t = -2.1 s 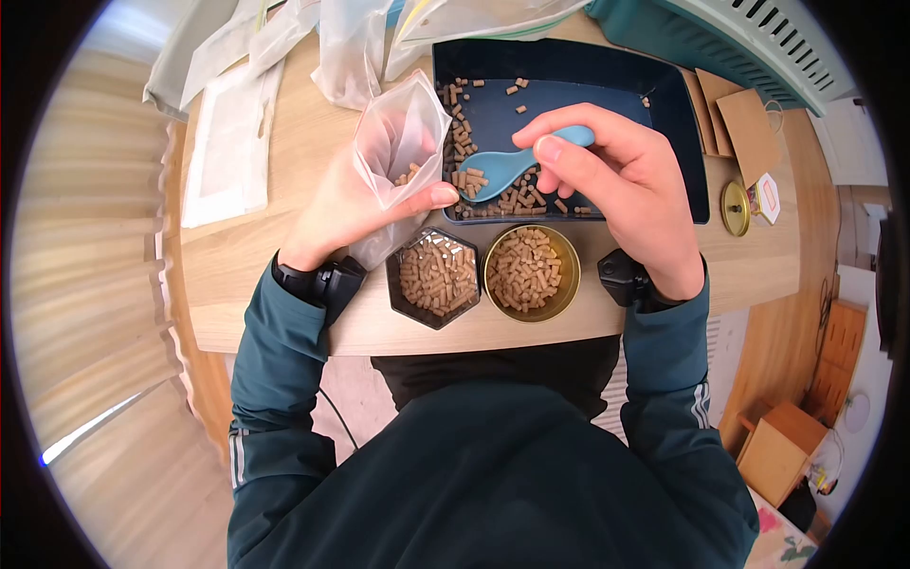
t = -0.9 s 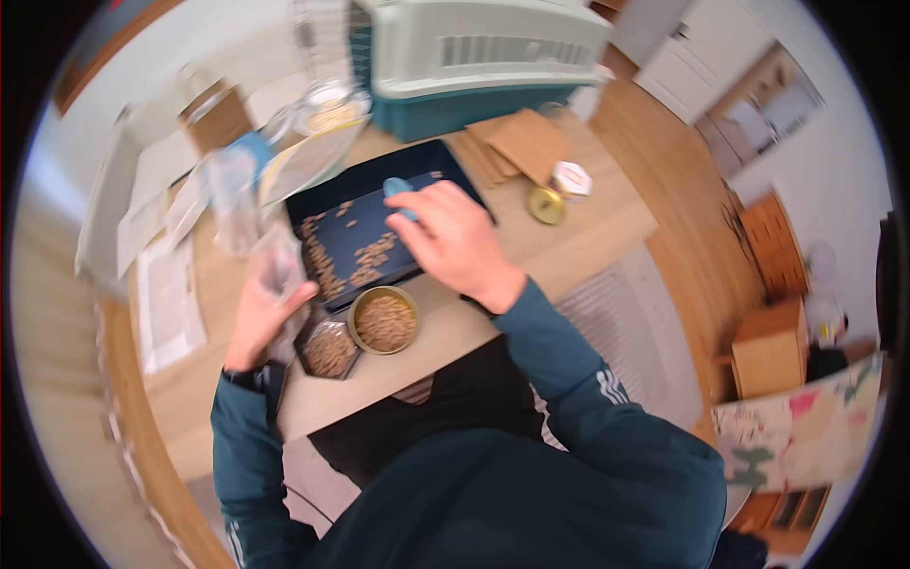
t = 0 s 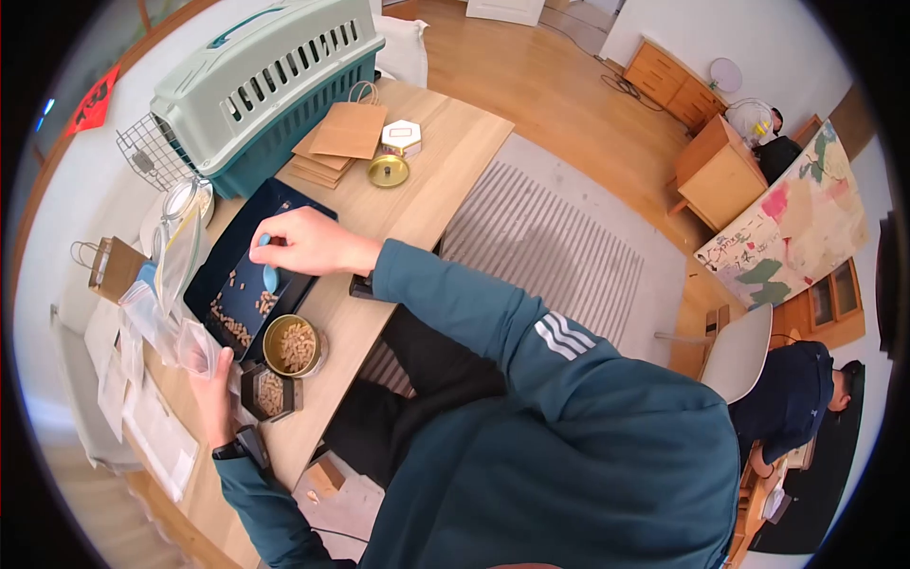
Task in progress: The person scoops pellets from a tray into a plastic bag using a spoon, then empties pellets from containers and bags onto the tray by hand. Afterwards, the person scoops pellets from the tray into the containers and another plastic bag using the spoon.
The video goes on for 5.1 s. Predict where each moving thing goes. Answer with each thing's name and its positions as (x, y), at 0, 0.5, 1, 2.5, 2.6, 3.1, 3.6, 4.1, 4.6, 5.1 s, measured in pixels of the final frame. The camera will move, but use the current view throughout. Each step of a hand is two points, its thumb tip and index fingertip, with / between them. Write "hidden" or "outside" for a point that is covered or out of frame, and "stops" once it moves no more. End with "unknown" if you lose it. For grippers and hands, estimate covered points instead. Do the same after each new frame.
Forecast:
light blue plastic spoon: (269, 266) (273, 269) (273, 273) (273, 275) (273, 277) (269, 246) (316, 221) (287, 274) stops
clear bag with red zip strip: (196, 351) (200, 359) (150, 406) (162, 352) stops
large clear bag with green and yellow zip: (178, 256) (178, 256) (178, 256) (167, 252) (155, 248) (174, 247) stops
hexagonal metal tin: (269, 393) (269, 393) (269, 393) (269, 393) (269, 393) (269, 393) (269, 393) (269, 395) (270, 395) (204, 367)
left hand: (224, 352)/(204, 333) (225, 357)/(203, 341) (163, 382)/(145, 376) (135, 263)/(127, 259) (123, 249)/(116, 250) (160, 307)/(132, 282) (293, 424)/(215, 393) (294, 407)/(225, 381) (292, 407)/(219, 386) (229, 378)/(155, 349)
right hand: (257, 258)/(260, 255) (254, 251)/(258, 252) (259, 263)/(255, 256) (256, 263)/(255, 258) (258, 264)/(255, 259) (266, 234)/(260, 227) (316, 202)/(311, 199) (320, 208)/(315, 195) (326, 318)/(300, 284) (300, 370)/(270, 305)

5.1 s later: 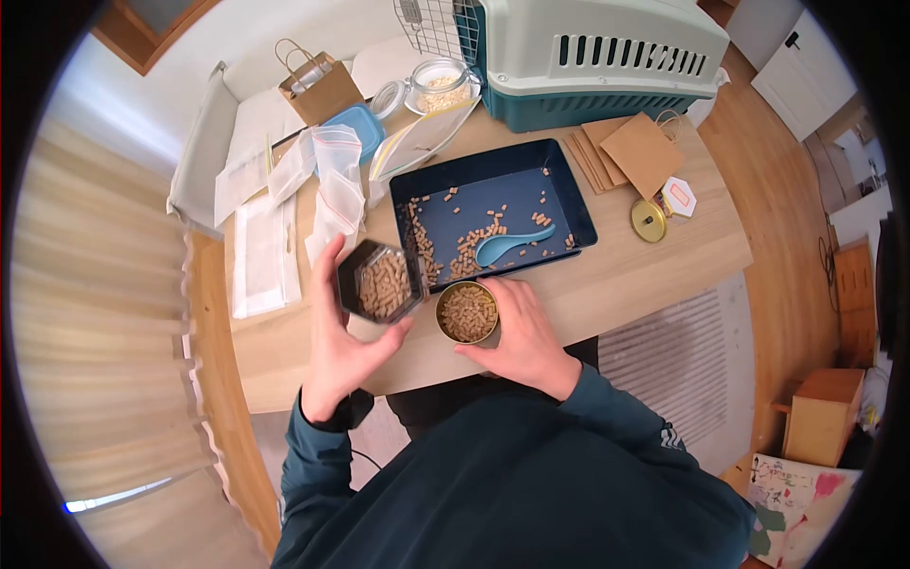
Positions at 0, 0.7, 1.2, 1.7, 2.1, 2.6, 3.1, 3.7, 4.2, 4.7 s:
hexagonal metal tin: (380, 282) (448, 201) (464, 200) (461, 209) (447, 204) (398, 233) (453, 224) (455, 210) (359, 273) (352, 296)
round gold tin: (468, 313) (536, 310) (537, 311) (558, 304) (581, 235) (538, 196) (510, 191) (512, 196) (483, 203) (502, 174)
left hand: (405, 321)/(339, 237) (448, 233)/(435, 166) (459, 220)/(455, 174) (454, 230)/(451, 184) (433, 231)/(434, 179) (389, 272)/(384, 196) (452, 235)/(451, 192) (450, 237)/(450, 193) (356, 316)/(330, 234) (354, 336)/(322, 270)
right hand: (467, 346)/(487, 277) (523, 340)/(553, 275) (527, 344)/(553, 276) (550, 341)/(571, 264) (568, 284)/(594, 190) (537, 240)/(544, 152) (523, 219)/(506, 156) (536, 205)/(504, 171) (507, 193)/(475, 180) (528, 193)/(473, 139)

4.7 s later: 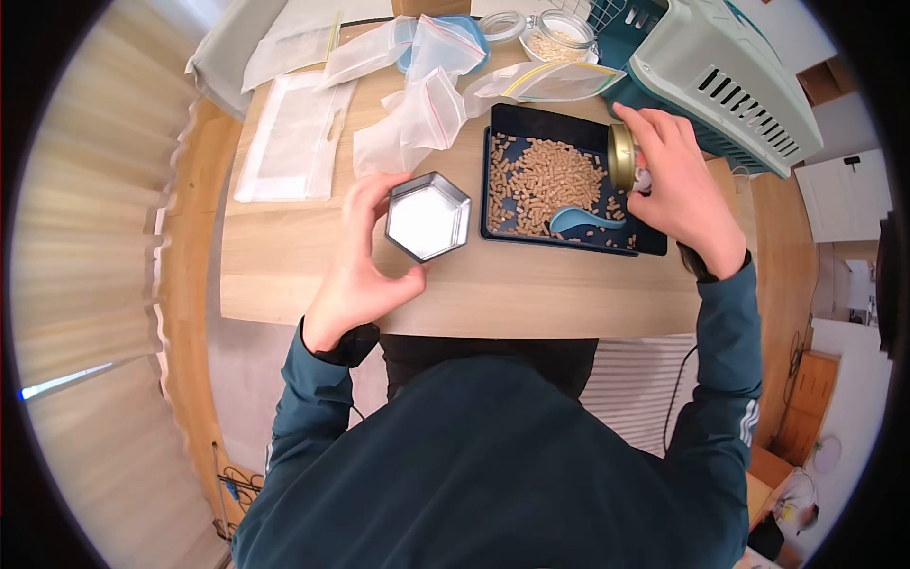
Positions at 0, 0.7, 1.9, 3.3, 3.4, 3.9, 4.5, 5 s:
light blue plastic spoon: (583, 218) (583, 218) (595, 214) (630, 163) stops
clear bag with red zip strip: (409, 125) (409, 125) (409, 125) (409, 125) (409, 125) (426, 124) (571, 163) (653, 187)
hexagonal metal tin: (428, 218) (433, 256) (467, 289) stops
round gold tin: (628, 158) (530, 304) (536, 298) stops
left hand: (407, 265)/(404, 173) (424, 298)/(417, 224) (462, 325)/(452, 250) (452, 327)/(426, 235) (429, 289)/(394, 201) (393, 177)/(382, 133) (473, 176)/(483, 134) (543, 163)/(611, 137)
right hand: (647, 189)/(627, 114) (526, 341)/(556, 260) (631, 219)/(638, 213) (657, 151)/(670, 133) (666, 150)/(679, 128) (696, 242)/(698, 228) (667, 269)/(665, 260) (665, 272)/(663, 263)

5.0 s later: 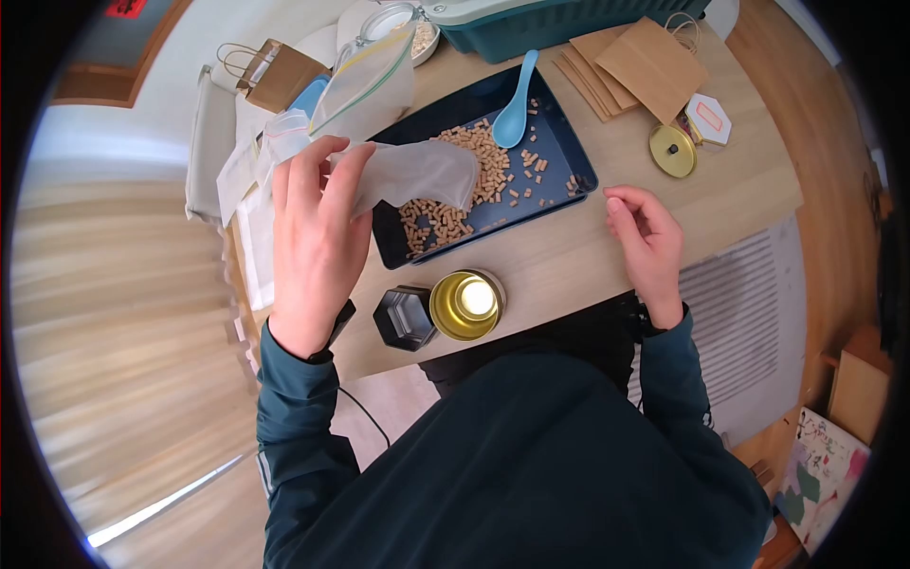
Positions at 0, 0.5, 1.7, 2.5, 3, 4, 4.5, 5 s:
clear bag with red zip strip: (408, 175) (434, 159) (361, 161) (241, 255) (245, 277) stops
clear bag with red zip strip: (286, 138) (286, 138) (286, 138) (286, 138) (286, 138) (224, 221) (377, 210) (359, 192)
left hand: (350, 209)/(370, 148) (372, 183)/(407, 115) (287, 118)/(297, 118) (213, 303)/(207, 298) (301, 239)/(287, 224) (295, 279)/(199, 248) (362, 243)/(364, 195) (345, 192)/(342, 162)

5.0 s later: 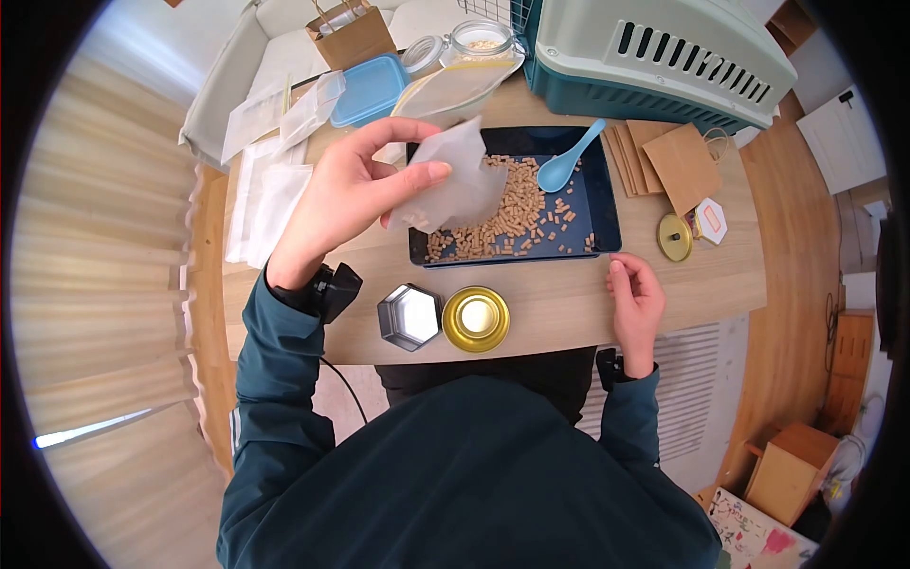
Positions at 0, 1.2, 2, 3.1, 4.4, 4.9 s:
clear bag with red zip strip: (448, 182) (409, 179) (309, 214) stops
large clear bag with green and yellow zip: (455, 90) (455, 90) (455, 90) (381, 66) (561, 159) (517, 186)
left hand: (436, 176)/(431, 146) (349, 149)/(349, 156) (251, 205)/(244, 180) (285, 63)/(316, 51) (374, 188)/(385, 189) (381, 182)/(390, 196)

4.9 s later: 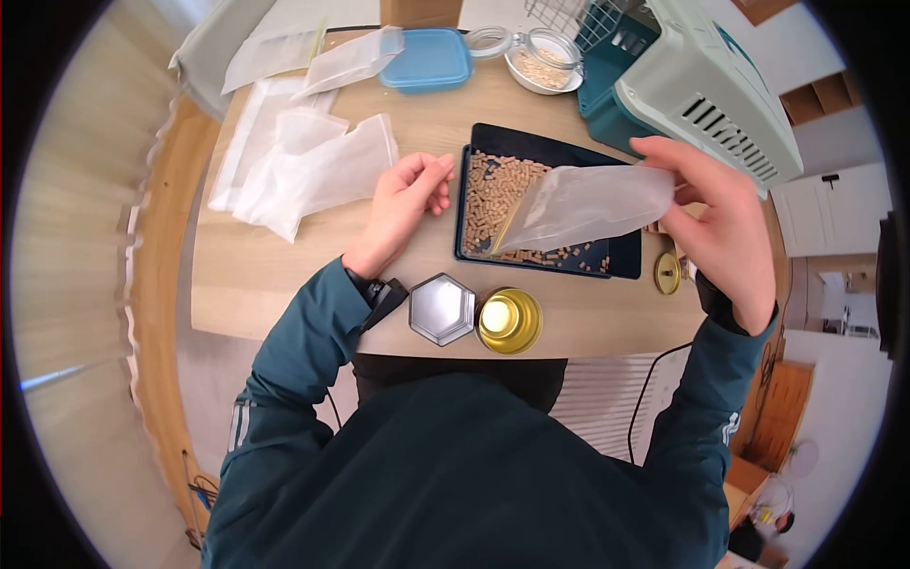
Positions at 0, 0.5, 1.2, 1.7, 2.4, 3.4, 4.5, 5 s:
large clear bag with green and yellow zip: (583, 206) (568, 178) (603, 168) (596, 198) (626, 152) (647, 154) (577, 207) (525, 221)
left hand: (445, 162)/(447, 178) (451, 165)/(452, 183) (458, 172)/(456, 187) (463, 180)/(455, 160) (460, 178)/(458, 164) (462, 176)/(462, 169) (432, 146)/(455, 138) (460, 242)/(496, 176)
right hand: (665, 198)/(643, 145) (634, 167)/(633, 145) (673, 139)/(673, 135) (624, 246)/(642, 185) (716, 179)/(710, 179) (721, 168)/(715, 170) (670, 262)/(698, 249) (545, 360)/(554, 333)

